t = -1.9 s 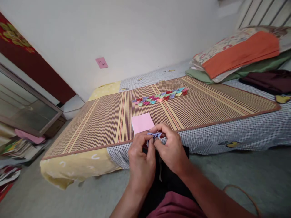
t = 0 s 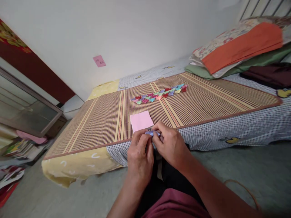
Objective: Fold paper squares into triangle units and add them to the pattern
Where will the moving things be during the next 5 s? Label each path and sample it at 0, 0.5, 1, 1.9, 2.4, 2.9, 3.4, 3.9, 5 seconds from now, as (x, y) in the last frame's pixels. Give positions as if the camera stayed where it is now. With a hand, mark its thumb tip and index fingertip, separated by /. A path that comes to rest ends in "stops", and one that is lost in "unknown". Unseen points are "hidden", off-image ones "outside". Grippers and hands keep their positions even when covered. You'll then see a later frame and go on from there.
purple folded paper unit: (151, 133) (150, 137) (151, 137) (151, 141) (151, 142) (152, 142) (153, 141) (151, 144) (150, 143)
left hand: (149, 139)/(156, 137) (150, 139)/(148, 131) (149, 138)/(148, 134) (147, 136)/(148, 137) (148, 138)/(146, 136) (148, 139)/(147, 135) (149, 139)/(149, 135) (150, 139)/(150, 137) (151, 145)/(154, 140)
right hand: (155, 133)/(153, 134) (157, 134)/(155, 136) (158, 134)/(156, 136) (156, 138)/(152, 140) (155, 142)/(148, 143) (152, 142)/(149, 143) (155, 140)/(151, 143) (153, 139)/(150, 143) (155, 139)/(152, 142)

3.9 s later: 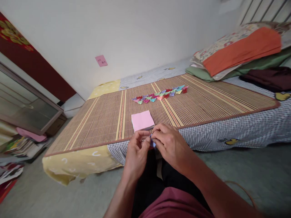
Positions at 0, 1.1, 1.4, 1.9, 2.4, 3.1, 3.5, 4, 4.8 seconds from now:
purple folded paper unit: (152, 142) (153, 141) (153, 141) (156, 139) (155, 137) (157, 137) (156, 137) (155, 137) (154, 134)
left hand: (152, 137)/(152, 135) (152, 143)/(155, 138) (151, 145)/(155, 142) (152, 140)/(155, 143) (151, 138)/(155, 141) (152, 138)/(157, 140) (151, 138)/(156, 140) (152, 137)/(154, 138) (146, 133)/(146, 133)
right hand: (155, 137)/(152, 141) (156, 137)/(153, 140) (156, 140)/(155, 143) (158, 138)/(157, 137) (157, 138)/(155, 138) (158, 136)/(157, 136) (158, 138)/(154, 137) (158, 133)/(157, 134) (163, 136)/(161, 142)

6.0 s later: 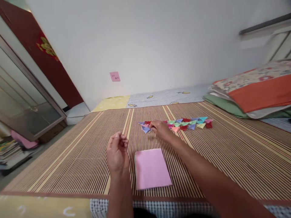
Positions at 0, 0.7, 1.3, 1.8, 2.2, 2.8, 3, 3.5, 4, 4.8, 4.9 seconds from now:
pink paper square: (152, 168) (152, 168) (152, 168) (152, 168) (151, 169) (151, 165) (152, 163) (151, 168) (153, 166) (153, 163) (154, 162)
right hand: (148, 129)/(149, 126) (143, 129)/(142, 125) (149, 127)/(149, 127) (146, 160)/(146, 158) (150, 193)/(149, 182) (154, 178)/(153, 185) (156, 176)/(157, 182) (156, 175)/(157, 179) (158, 187)/(154, 184) (155, 179)/(152, 178) (155, 175)/(152, 179)

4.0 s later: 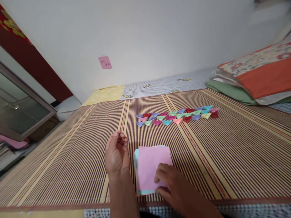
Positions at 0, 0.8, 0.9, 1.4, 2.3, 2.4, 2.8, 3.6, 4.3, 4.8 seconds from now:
pink paper square: (155, 167) (155, 163) (155, 161) (177, 126) (166, 125) (167, 123) (170, 123) (169, 118) (165, 120) (165, 118)
left hand: (118, 132)/(119, 132) (116, 132)/(116, 132) (116, 132)/(117, 132) (130, 127)/(137, 125) (146, 131)/(143, 125) (146, 131)/(142, 126) (146, 130)/(145, 131) (147, 133)/(146, 140) (154, 131)/(150, 133) (153, 131)/(152, 135)
right hand: (162, 189)/(157, 187) (158, 180)/(154, 179) (157, 176)/(155, 181) (188, 126)/(186, 129) (170, 126)/(170, 129) (174, 124)/(172, 126) (173, 126)/(174, 132) (176, 126)/(178, 134) (167, 126)/(169, 119) (171, 124)/(172, 128)

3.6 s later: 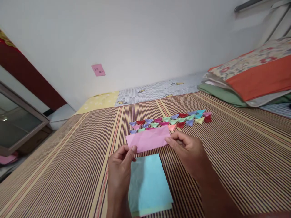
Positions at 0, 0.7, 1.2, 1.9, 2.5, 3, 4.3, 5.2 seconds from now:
pink paper square: (149, 139) (143, 144) (144, 141) (140, 138) (141, 139) (160, 164) (144, 142) (152, 151)
left hand: (137, 146)/(136, 155) (143, 145)/(139, 147) (142, 145)/(142, 149) (146, 146)/(146, 142) (146, 146)/(146, 148) (146, 143)/(153, 156) (147, 146)/(148, 147) (148, 148)/(151, 145)
right hand: (166, 138)/(169, 146) (157, 139)/(159, 130) (161, 137)/(162, 140) (157, 142)/(159, 149) (157, 143)/(157, 136) (163, 148)/(164, 152) (154, 145)/(154, 141) (156, 143)/(155, 143)

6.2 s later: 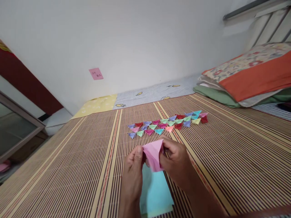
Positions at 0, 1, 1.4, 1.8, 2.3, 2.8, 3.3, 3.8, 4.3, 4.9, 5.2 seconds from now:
pink paper square: (154, 154) (149, 159) (152, 156) (154, 157) (147, 155) (151, 149) (149, 152) (147, 151) (154, 156) (155, 162) (152, 163)
left hand: (145, 147)/(148, 160) (142, 143)/(147, 146) (144, 147)/(150, 141) (144, 148)/(149, 139) (134, 144)/(139, 136) (149, 147)/(149, 147) (144, 146)/(145, 153) (145, 145)/(146, 146) (152, 148)/(151, 156) (153, 150)/(152, 155) (150, 150)/(149, 155)
right hand: (158, 151)/(158, 159) (153, 151)/(145, 153) (152, 149)/(147, 151) (151, 148)/(146, 135) (149, 144)/(149, 145) (151, 146)/(148, 144) (150, 152)/(151, 155) (152, 150)/(159, 158) (155, 146)/(155, 149) (157, 145)/(163, 156) (159, 143)/(157, 154)

